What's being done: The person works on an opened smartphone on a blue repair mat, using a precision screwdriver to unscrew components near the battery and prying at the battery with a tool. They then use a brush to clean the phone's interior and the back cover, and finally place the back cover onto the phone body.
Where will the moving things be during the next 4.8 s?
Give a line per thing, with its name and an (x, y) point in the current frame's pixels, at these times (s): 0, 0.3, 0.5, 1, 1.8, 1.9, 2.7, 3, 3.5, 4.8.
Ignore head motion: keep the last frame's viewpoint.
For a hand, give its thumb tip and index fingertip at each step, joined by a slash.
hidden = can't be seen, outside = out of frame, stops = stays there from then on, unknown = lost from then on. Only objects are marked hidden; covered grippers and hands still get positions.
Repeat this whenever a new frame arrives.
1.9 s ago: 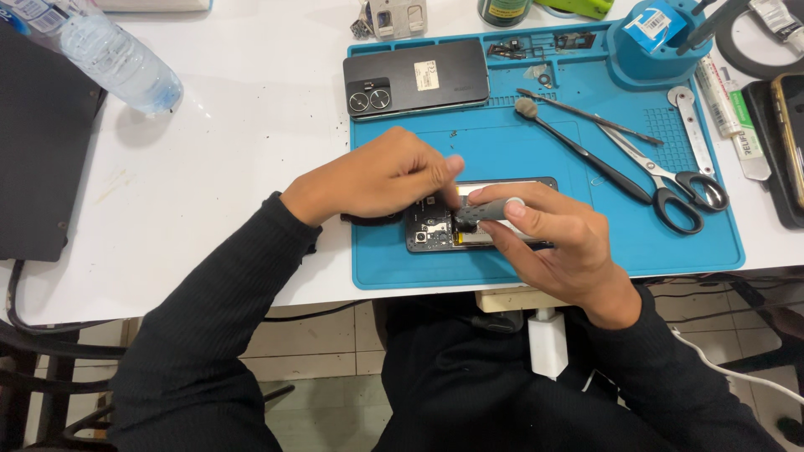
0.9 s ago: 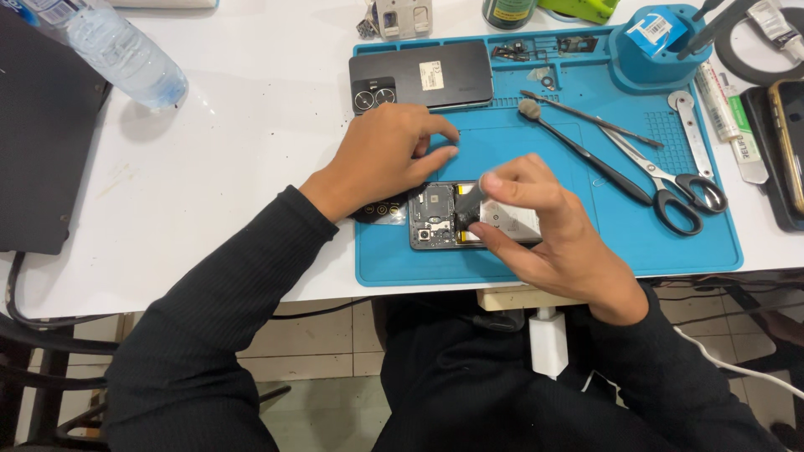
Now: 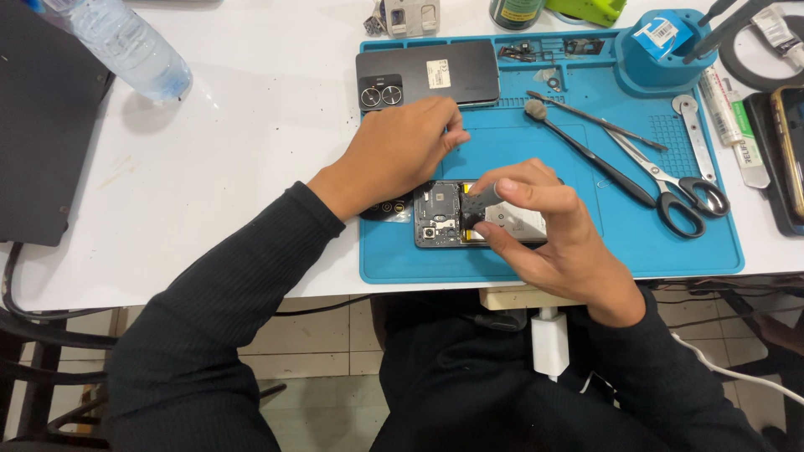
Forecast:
gray precision screwdriver: (481, 202) (497, 194) (552, 178) (547, 179) (546, 175) (544, 175) (501, 186) (481, 190) (480, 169) (540, 135)
left hand: (465, 140)/(449, 131) (464, 132)/(457, 135) (467, 131)/(464, 145) (480, 142)/(467, 168) (480, 150)/(467, 176) (477, 148)/(463, 178) (478, 154)/(459, 188) (460, 112)/(458, 136) (447, 147)/(447, 127) (459, 128)/(447, 127)
right hand: (476, 231)/(500, 188) (492, 213)/(526, 182) (536, 184)/(610, 181) (536, 184)/(609, 188) (536, 183)/(606, 178) (532, 186)/(600, 180) (496, 196)/(532, 177) (482, 218)/(498, 183) (484, 207)/(492, 157) (533, 142)/(590, 109)

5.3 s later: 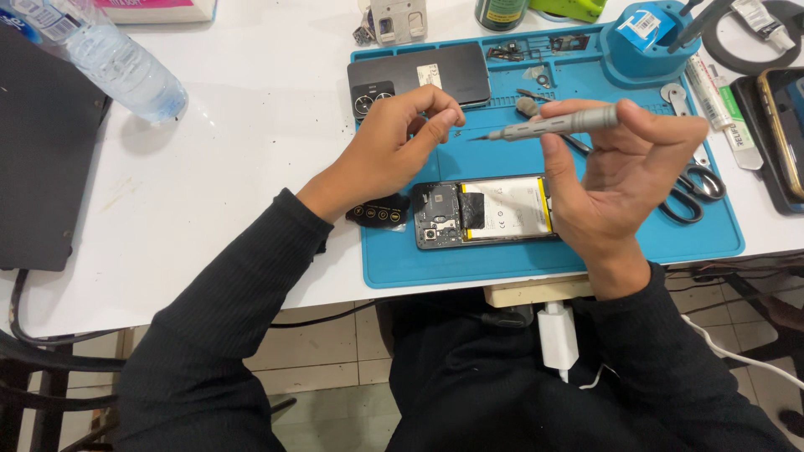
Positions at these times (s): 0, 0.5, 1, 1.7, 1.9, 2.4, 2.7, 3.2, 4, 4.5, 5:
gray precision screwdriver: (550, 127) (552, 126) (547, 128) (488, 164) (486, 165) (468, 168) (459, 152) (457, 154) (462, 154) (475, 157) (527, 130)
left hand: (455, 119)/(458, 128) (461, 130)/(464, 142) (461, 137)/(464, 148) (446, 152)/(438, 181) (446, 151)/(437, 182) (443, 145)/(434, 171) (436, 136)/(437, 126) (444, 144)/(452, 132) (453, 134)/(438, 127) (453, 123)/(444, 126) (456, 120)/(449, 146)
right hand: (546, 134)/(619, 109) (550, 135)/(623, 120) (543, 137)/(611, 117) (487, 178)/(521, 149) (487, 177)/(520, 151) (473, 191)/(485, 152) (475, 208)/(479, 139) (463, 209)/(466, 132) (467, 195)/(473, 142) (474, 175)/(501, 146) (526, 141)/(590, 130)

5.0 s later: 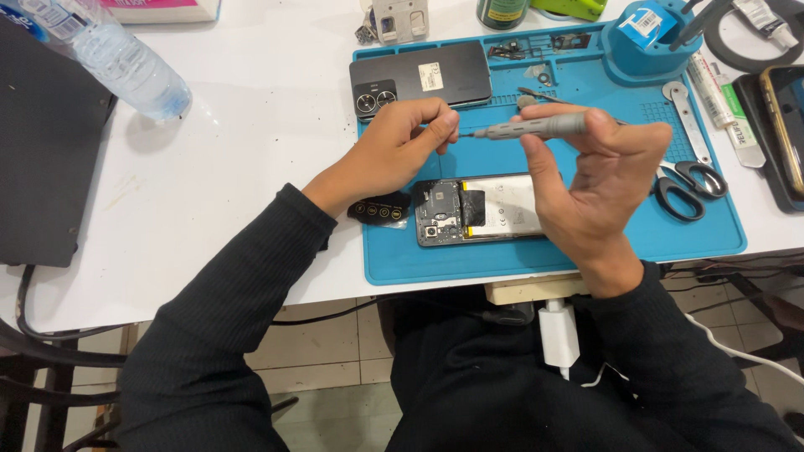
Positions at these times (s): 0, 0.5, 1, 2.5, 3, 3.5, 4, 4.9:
gray precision screwdriver: (528, 128) (532, 128) (530, 132) (541, 133) (536, 141) (479, 201) (469, 215) (459, 223)
left hand: (457, 119)/(451, 145) (457, 120)/(452, 149) (460, 121)/(453, 152) (463, 128)/(456, 153) (459, 157)/(450, 174) (451, 229)/(431, 246) (449, 215)/(435, 241) (448, 146)/(453, 130)
right hand: (526, 139)/(590, 127) (531, 139)/(596, 132) (527, 142)/(593, 133) (537, 141)/(609, 131) (532, 148)/(601, 122) (481, 220)/(503, 174) (475, 233)/(476, 197) (463, 258)/(459, 199)

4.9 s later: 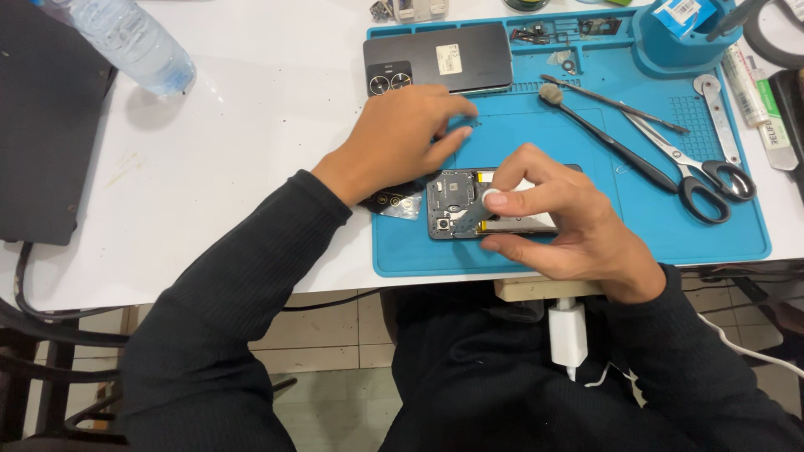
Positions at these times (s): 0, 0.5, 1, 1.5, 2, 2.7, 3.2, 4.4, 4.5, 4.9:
gray precision screwdriver: (474, 215) (477, 215) (587, 117) (573, 126) (568, 126) (488, 201) (457, 218) (492, 199) (555, 155) (577, 136)
left hand: (463, 134)/(468, 116) (477, 128)/(468, 125) (472, 106)/(457, 116) (474, 113)/(467, 133) (482, 117)/(476, 135) (458, 186)/(434, 232) (451, 124)/(441, 192) (456, 132)/(458, 115) (460, 122)/(462, 112) (479, 128)/(472, 125)
right hand: (475, 251)/(476, 190) (484, 234)/(490, 201) (574, 125)/(652, 103) (568, 133)/(651, 122) (563, 134)/(642, 124) (492, 216)/(519, 175) (470, 250)/(469, 204) (480, 226)/(517, 183) (533, 172)/(611, 136) (561, 144)/(642, 114)

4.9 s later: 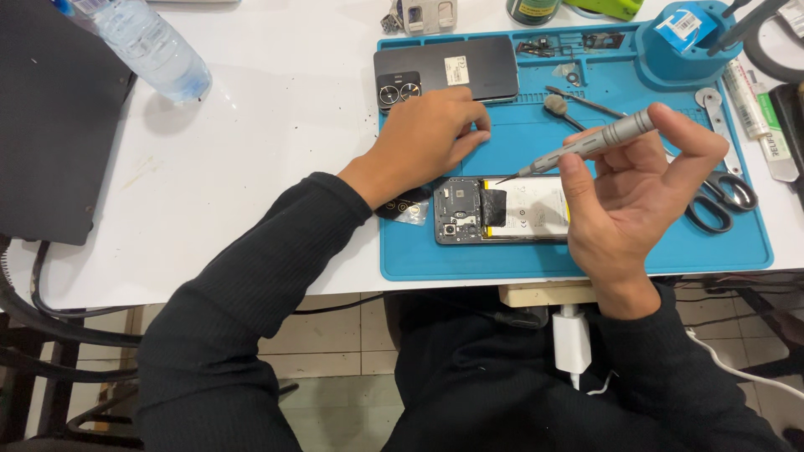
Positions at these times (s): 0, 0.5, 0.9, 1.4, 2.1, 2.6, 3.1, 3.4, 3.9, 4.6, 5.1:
gray precision screwdriver: (582, 147) (626, 137) (630, 138) (613, 140) (644, 142) (574, 160) (568, 159) (547, 166) (493, 181) (469, 164) (464, 159)
left hand: (485, 138)/(479, 135) (489, 141)/(479, 135) (479, 130)/(462, 126) (460, 143)/(446, 142) (472, 122)/(460, 137) (486, 136)/(470, 160) (484, 136)/(470, 161) (473, 147)/(456, 172) (457, 153)/(425, 187) (464, 163)/(463, 160) (457, 185)/(455, 164)
right hand: (566, 155)/(646, 127) (613, 155)/(705, 122) (619, 149)/(714, 125) (601, 148)/(691, 127) (634, 146)/(725, 150) (571, 170)/(654, 168) (567, 171)/(646, 168) (540, 182)/(613, 168) (490, 193)/(530, 174) (492, 192)/(493, 153) (487, 212)/(474, 146)

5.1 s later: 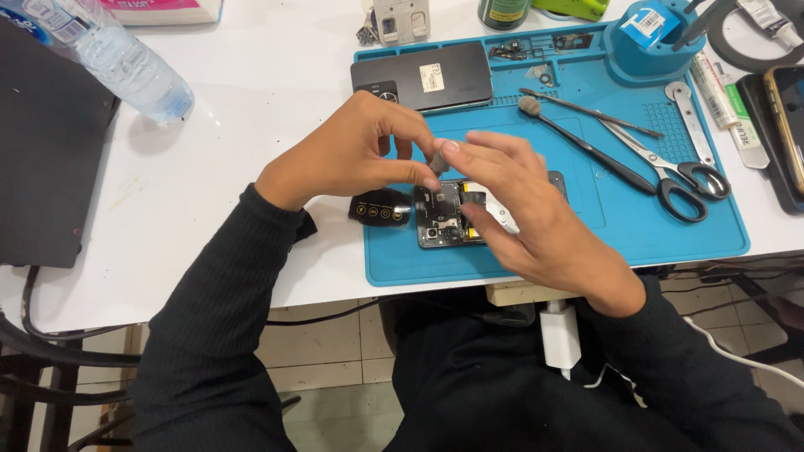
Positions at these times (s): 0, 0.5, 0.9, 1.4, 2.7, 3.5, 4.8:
gray precision screwdriver: (438, 163) (427, 173) (426, 172) (429, 170) (527, 118) (507, 118) (544, 110)
left hand: (435, 189)/(433, 168) (410, 133)/(408, 122) (408, 151)/(408, 129) (410, 171)/(401, 151) (422, 219)/(410, 164) (424, 156)/(420, 146) (455, 131)/(434, 123)
right hand: (466, 214)/(445, 150) (448, 219)/(427, 162) (443, 207)/(431, 165) (447, 200)/(438, 160) (515, 131)/(583, 102) (506, 125)/(539, 106) (537, 121)/(605, 104)

